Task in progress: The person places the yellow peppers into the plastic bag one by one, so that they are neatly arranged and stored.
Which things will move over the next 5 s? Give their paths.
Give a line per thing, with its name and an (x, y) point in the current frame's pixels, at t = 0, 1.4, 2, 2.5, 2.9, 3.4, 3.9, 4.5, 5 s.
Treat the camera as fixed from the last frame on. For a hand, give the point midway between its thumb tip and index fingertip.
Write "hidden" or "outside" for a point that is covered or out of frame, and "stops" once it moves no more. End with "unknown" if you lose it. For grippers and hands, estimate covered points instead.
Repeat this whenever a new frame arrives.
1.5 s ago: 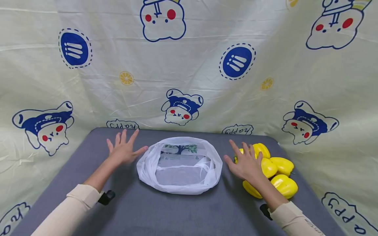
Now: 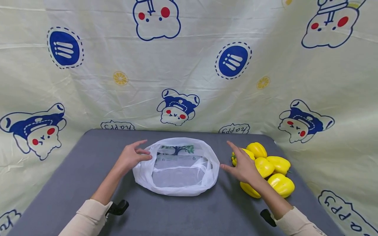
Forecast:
yellow bell pepper: (250, 189) (250, 189) (250, 189) (252, 185) (252, 185) (251, 185) (249, 182) (239, 164) (221, 155)
right hand: (230, 153) (252, 174) (254, 179) (256, 181) (255, 182) (255, 183) (252, 181) (242, 162) (226, 153)

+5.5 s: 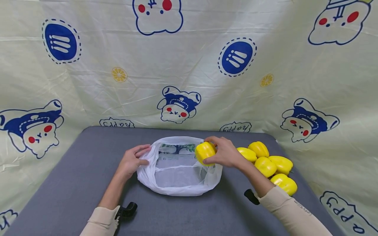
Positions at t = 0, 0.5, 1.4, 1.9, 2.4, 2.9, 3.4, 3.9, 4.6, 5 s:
yellow bell pepper: (206, 153) (190, 152) (172, 154) stops
right hand: (211, 151) (196, 149) (178, 151) (175, 150) (174, 151) (175, 151) (176, 151) (176, 150) (178, 150) (187, 146)

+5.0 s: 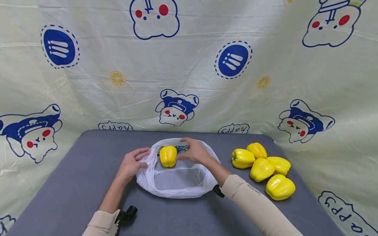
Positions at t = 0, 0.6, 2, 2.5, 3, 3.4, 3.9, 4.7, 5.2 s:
right hand: (185, 148) (202, 148) (248, 153) (267, 162) (277, 172) (279, 176) (279, 179) stops

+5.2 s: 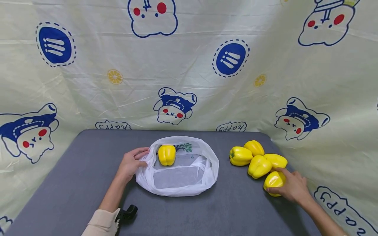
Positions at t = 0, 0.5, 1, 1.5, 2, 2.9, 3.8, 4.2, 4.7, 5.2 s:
yellow bell pepper: (275, 184) (275, 184) (270, 186) (262, 182) (248, 172) (216, 150) (188, 153) (183, 154) stops
right hand: (277, 177) (277, 178) (271, 179) (262, 176) (249, 169) (218, 148) (192, 152) (189, 153) stops

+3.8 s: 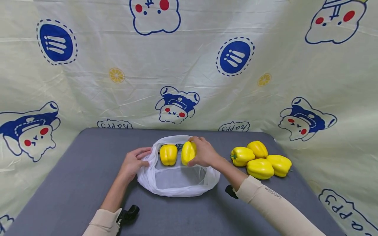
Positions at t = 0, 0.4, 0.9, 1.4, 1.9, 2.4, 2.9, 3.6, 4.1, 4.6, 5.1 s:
yellow bell pepper: (190, 153) (185, 154) stops
right hand: (194, 153) (191, 153) (191, 152) (191, 154) (191, 153) (190, 154) (189, 153) (187, 154) (188, 152) (200, 148) (213, 147)

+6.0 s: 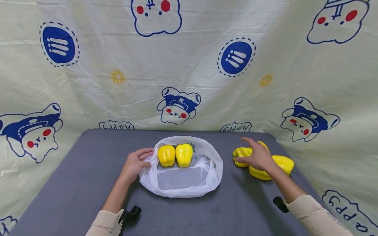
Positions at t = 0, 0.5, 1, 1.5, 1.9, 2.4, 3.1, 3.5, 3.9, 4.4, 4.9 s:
yellow bell pepper: (261, 171) (261, 171) (261, 171) (261, 170) (261, 170) (260, 170) (260, 170) (261, 169) (261, 169) (264, 167) (264, 156)
right hand: (244, 148) (258, 152) (264, 160) (264, 163) (263, 163) (262, 164) (266, 166) (265, 166) (265, 166) (268, 163) (266, 154)

